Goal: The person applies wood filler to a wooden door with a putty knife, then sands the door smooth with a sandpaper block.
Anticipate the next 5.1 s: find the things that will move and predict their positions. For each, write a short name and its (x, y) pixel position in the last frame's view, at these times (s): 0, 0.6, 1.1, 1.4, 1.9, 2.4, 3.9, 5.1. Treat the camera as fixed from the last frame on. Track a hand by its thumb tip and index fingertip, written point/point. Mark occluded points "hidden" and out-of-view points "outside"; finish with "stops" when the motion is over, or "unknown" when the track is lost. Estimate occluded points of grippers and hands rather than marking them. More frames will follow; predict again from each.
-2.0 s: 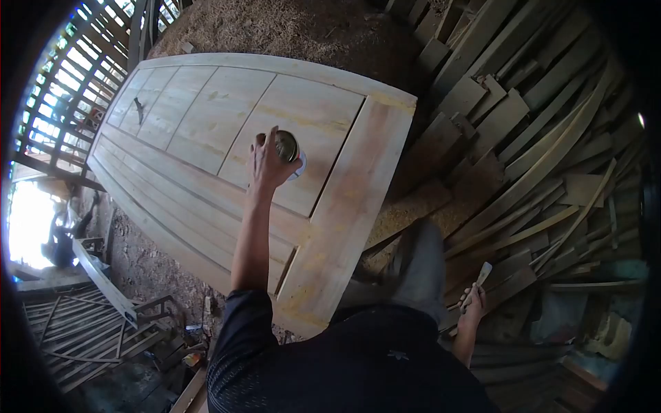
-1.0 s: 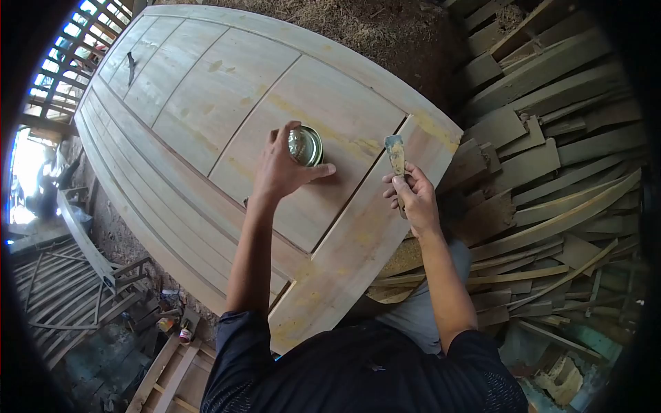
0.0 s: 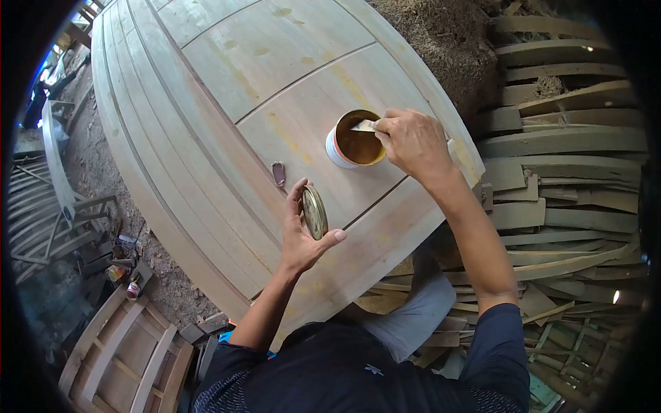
wooden-handled putty knife: (378, 128) (379, 119) (402, 122) (386, 127) (391, 132) (382, 142) (444, 185) (462, 209)
round metal can lid: (314, 212) (305, 212) (302, 212) (305, 212) (305, 214) (318, 215) (370, 136) (345, 102)
white and red wood filler can: (356, 140) (356, 140) (356, 140) (356, 140) (356, 140) (356, 140) (364, 145) (340, 109)
left hand: (347, 234)/(304, 180) (337, 234)/(296, 184) (333, 232)/(291, 180) (336, 233)/(294, 181) (337, 235)/(295, 182) (351, 238)/(308, 182) (383, 162)/(385, 113) (456, 216)/(456, 195)
right hand: (384, 130)/(386, 133) (385, 116)/(388, 119) (415, 120)/(416, 120) (393, 129)/(396, 127) (403, 127)/(402, 129) (392, 149)/(392, 146) (452, 188)/(443, 189) (462, 237)/(481, 211)

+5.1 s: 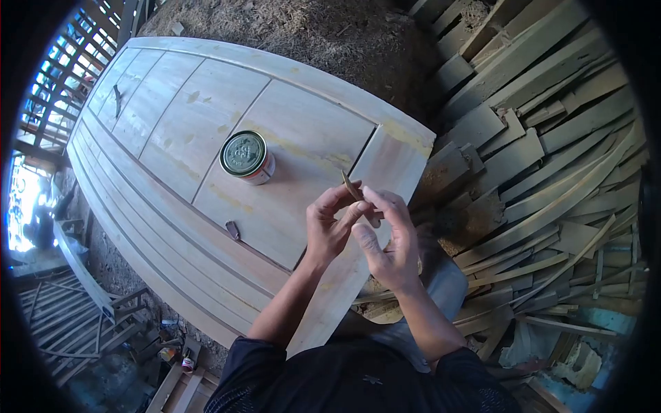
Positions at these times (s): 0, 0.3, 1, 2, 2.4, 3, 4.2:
wooden-handled putty knife: (357, 196) (356, 194) (354, 184) (315, 187) stops
left hand: (365, 204)/(360, 183) (363, 202)/(352, 180) (359, 194)/(348, 180) (312, 177)/(315, 172) (313, 178)/(315, 172) stops
right hand: (357, 226)/(369, 190) (357, 221)/(359, 188) (398, 182)/(378, 165) (391, 119)/(375, 121) (392, 120)/(377, 123) (388, 119)/(372, 121) (389, 119)/(376, 124)

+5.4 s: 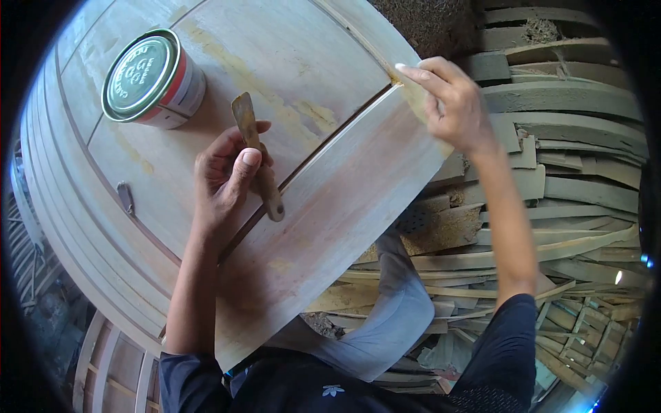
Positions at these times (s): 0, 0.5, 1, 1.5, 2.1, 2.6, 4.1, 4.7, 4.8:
wooden-handled putty knife: (258, 157) (246, 142) (257, 129) (270, 154) stops
left hand: (258, 146)/(267, 128) (250, 155)/(258, 135) (264, 153)/(265, 132) (267, 149)/(266, 126) stops
right hand: (422, 94)/(400, 74) (222, 159)/(229, 102) (235, 147)/(234, 111) (404, 79)/(394, 52) (421, 85)/(394, 75) (413, 85)/(403, 78) (426, 83)/(396, 75) (430, 90)/(403, 84) (433, 90)/(405, 79)

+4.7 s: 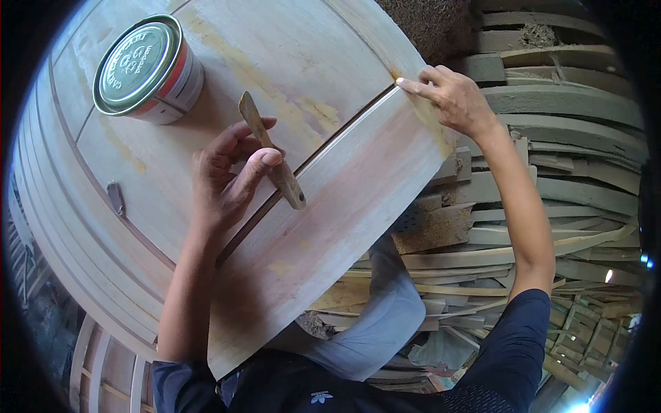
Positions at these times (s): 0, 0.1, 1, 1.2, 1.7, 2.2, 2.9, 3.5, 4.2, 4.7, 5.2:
wooden-handled putty knife: (271, 151) (272, 151) (285, 226) (286, 320) outside (302, 388) (414, 237) (364, 111) (376, 122) (349, 121) (357, 113)
left hand: (277, 150)/(271, 122) (275, 149)/(271, 123) (262, 222)/(272, 178) (250, 327)/(268, 267) outside/(277, 395) (295, 392)/(300, 375) (120, 358)/(107, 358) (135, 347)/(131, 338) (135, 343)/(132, 335) (132, 345)/(128, 339) (111, 312)/(62, 297)
right hand: (433, 93)/(407, 85) (437, 92)/(410, 80) (376, 355)/(382, 359) (394, 385)/(396, 386) outside (306, 408)/(309, 381) (402, 246)/(396, 205) (371, 115)/(343, 103) (388, 138)/(379, 133) (350, 121)/(347, 114) (354, 138)/(352, 132)

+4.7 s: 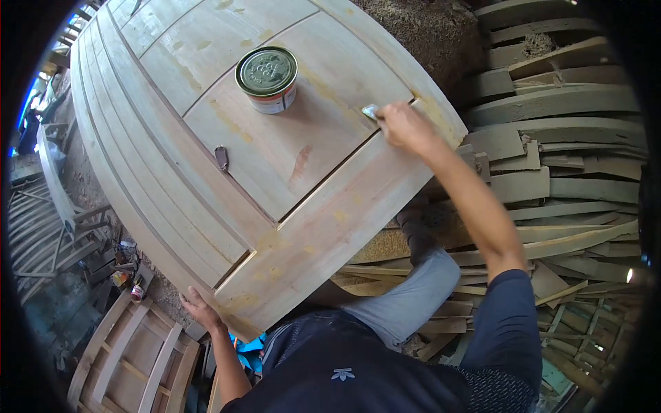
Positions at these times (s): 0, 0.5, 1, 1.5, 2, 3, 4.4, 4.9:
wooden-handled putty knife: (385, 120) (389, 115) (407, 187) (368, 104) (278, 75) (286, 74) (382, 114) (391, 120)
round metal can lid: (266, 71) (266, 71) (271, 69) (249, 43) (193, 190) (206, 207) (271, 74) (270, 73)
left hand: (189, 290)/(182, 290) (220, 213)/(170, 201) (286, 99)/(280, 44) (261, 77)/(250, 38) (208, 202)/(187, 170) (225, 224)/(199, 184) (283, 96)/(269, 47) (285, 95)/(269, 46)
right hand: (386, 119)/(384, 116) (389, 130)/(387, 127) (403, 173)/(385, 159) (340, 108)/(330, 100) (280, 69)/(282, 70) (293, 80)/(283, 67) (384, 116)/(378, 112) (397, 120)/(383, 116)

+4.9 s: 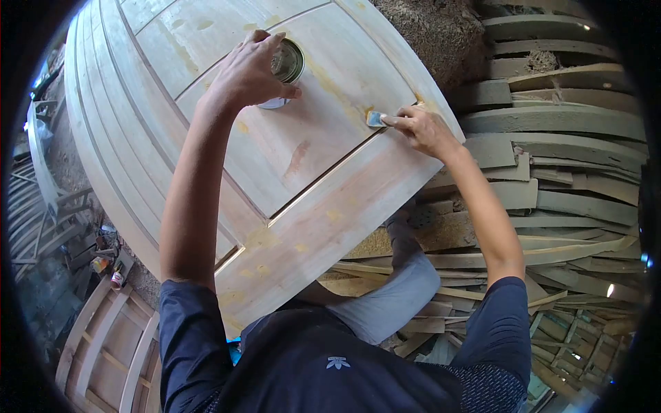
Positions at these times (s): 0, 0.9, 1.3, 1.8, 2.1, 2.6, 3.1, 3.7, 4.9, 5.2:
wooden-handled putty knife: (395, 123) (398, 129) (390, 128) (404, 132) (397, 133) (398, 116) (387, 124) (399, 116) (398, 133) (403, 126)
right hand: (401, 124)/(387, 118) (408, 132)/(391, 124) (388, 129)/(384, 126) (408, 136)/(396, 128) (390, 131)/(388, 125) (401, 122)/(387, 111) (382, 121)/(378, 116) (403, 123)/(395, 117) (400, 134)/(395, 130) (411, 130)/(396, 123)

